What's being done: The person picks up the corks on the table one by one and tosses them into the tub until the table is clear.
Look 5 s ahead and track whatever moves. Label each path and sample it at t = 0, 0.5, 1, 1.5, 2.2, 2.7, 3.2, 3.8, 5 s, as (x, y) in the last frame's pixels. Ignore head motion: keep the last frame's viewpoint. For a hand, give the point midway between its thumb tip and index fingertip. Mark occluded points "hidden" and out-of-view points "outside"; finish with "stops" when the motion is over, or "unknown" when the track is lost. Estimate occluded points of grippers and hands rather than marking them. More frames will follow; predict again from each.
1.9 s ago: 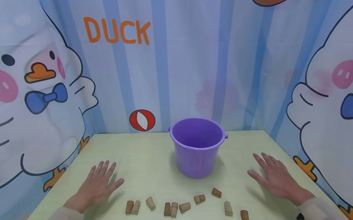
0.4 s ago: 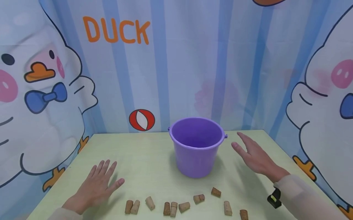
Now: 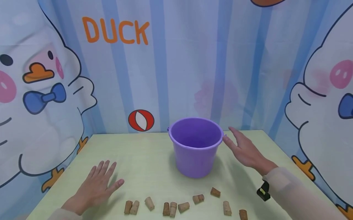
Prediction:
purple plastic bucket: (196, 147) (196, 147) (195, 147) (194, 148) (189, 150) (186, 151) stops
right hand: (223, 130) (219, 126) (216, 127) (213, 128) (208, 129) (206, 129) stops

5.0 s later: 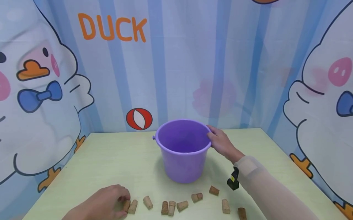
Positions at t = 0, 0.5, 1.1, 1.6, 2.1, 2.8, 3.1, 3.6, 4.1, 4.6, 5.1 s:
brown cork: (126, 206) (126, 202) (132, 190) (140, 179) (147, 170) (155, 157) (159, 152) (166, 146) (175, 145) (178, 140) (180, 140)
left hand: (132, 202) (131, 199) (137, 187) (144, 178) (150, 169) (157, 157) (161, 153) (167, 148) (176, 147) (179, 143) (182, 143)

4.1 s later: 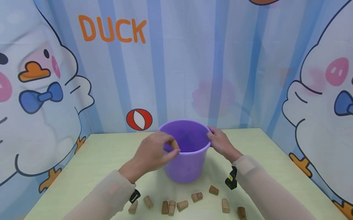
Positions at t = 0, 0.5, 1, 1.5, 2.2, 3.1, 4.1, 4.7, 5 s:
brown cork: (175, 145) (178, 140) (180, 140) hidden hidden hidden hidden hidden hidden
left hand: (175, 147) (179, 143) (182, 143) (181, 138) (176, 138) (157, 147) (141, 162) (137, 175) (140, 181)

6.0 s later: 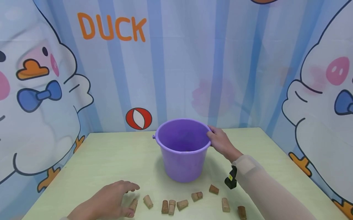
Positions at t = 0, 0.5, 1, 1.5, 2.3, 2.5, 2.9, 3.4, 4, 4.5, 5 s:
light tan cork: (133, 205) (133, 205) (133, 205) (133, 205) (133, 205) (135, 200) (140, 191) (147, 179) (152, 167) (157, 158) (165, 146)
left hand: (140, 195) (139, 196) (140, 197) (140, 199) (139, 199) (140, 195) (145, 187) (151, 176) (156, 164) (160, 155) (167, 146)

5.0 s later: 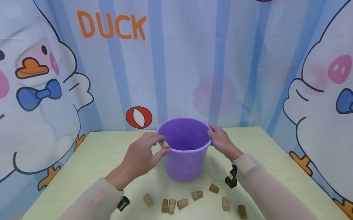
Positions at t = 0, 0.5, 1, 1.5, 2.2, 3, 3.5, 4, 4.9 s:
light tan cork: (165, 145) (169, 140) (174, 139) hidden hidden hidden hidden hidden hidden
left hand: (168, 146) (171, 139) (175, 139) (175, 136) (163, 140) (159, 153) (156, 161) (154, 167) (152, 181)

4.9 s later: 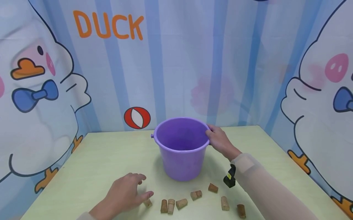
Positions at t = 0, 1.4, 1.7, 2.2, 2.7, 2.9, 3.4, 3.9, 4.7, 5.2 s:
pale beige cork: (148, 202) (147, 200) (147, 200) (147, 195) (149, 183) (150, 180) (152, 174) (153, 166) (159, 149) (166, 145)
left hand: (151, 182) (147, 195) (148, 196) (150, 192) (152, 181) (152, 178) (154, 171) (155, 163) (160, 149) (166, 144)

